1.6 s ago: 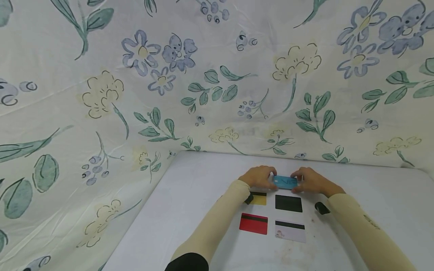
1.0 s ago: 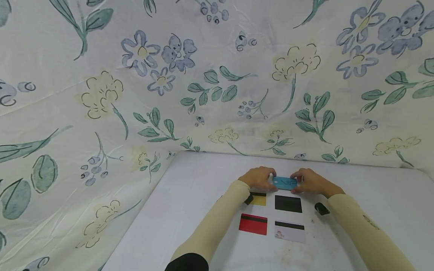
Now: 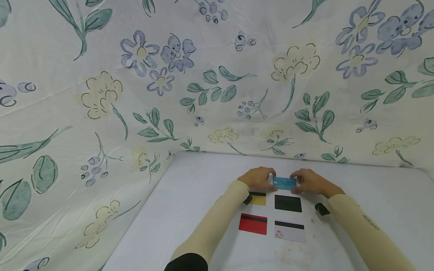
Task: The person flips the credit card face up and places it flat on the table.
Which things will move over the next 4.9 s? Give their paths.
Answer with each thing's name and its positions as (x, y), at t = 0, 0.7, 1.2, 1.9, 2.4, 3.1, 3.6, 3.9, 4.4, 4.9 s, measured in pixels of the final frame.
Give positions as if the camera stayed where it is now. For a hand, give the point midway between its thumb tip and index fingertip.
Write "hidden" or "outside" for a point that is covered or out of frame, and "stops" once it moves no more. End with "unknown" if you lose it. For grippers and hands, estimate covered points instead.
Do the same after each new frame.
left hand: (264, 182) (264, 180) (262, 179) (251, 182) (244, 186) (239, 189) (236, 193) stops
right hand: (278, 184) (278, 182) (274, 176) (265, 179) (258, 183) (256, 188) (253, 193) (253, 196) stops

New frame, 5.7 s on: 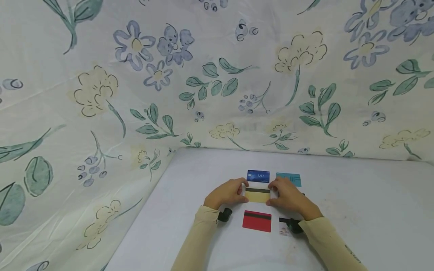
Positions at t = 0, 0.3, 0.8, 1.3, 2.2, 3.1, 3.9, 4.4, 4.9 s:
left hand: (237, 192) (237, 193) (237, 193) (240, 192) (247, 189) (251, 190) (253, 190) (250, 188) (249, 187)

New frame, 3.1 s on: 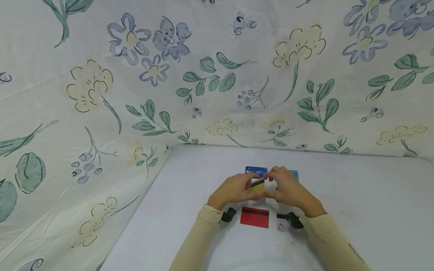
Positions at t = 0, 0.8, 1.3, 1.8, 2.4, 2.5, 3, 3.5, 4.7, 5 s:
left hand: (249, 187) (250, 187) (248, 185) (247, 184) (248, 183) (248, 183) (249, 184) (248, 184) (240, 179) (237, 180)

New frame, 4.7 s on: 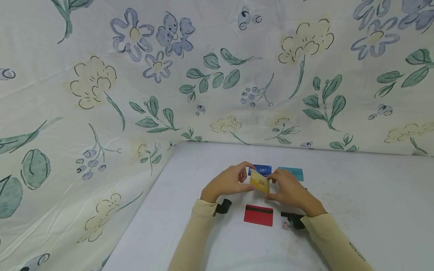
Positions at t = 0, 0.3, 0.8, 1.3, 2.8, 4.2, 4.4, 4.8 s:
gold card: (260, 181) (259, 182) (258, 186) (257, 188) (255, 193) (256, 195) (255, 195) (260, 192)
left hand: (243, 178) (241, 178) (239, 182) (239, 186) (238, 191) stops

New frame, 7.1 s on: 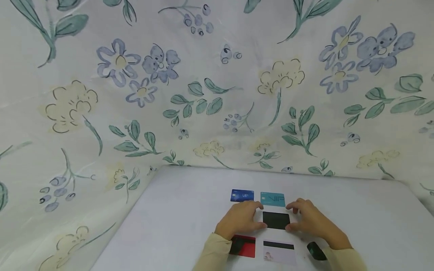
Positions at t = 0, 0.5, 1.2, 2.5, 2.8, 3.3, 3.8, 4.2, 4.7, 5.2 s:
black card: (276, 221) (278, 219) (281, 216) (282, 215) (282, 215) (283, 213) (283, 210) stops
left hand: (253, 217) (253, 218) (254, 216) (254, 216) (254, 216) (257, 214) (259, 213) (263, 212) (265, 211) (266, 211)
right hand: (274, 218) (274, 219) (274, 219) (274, 220) (274, 219) (273, 216) (272, 214) (272, 212) (270, 211) (269, 210)

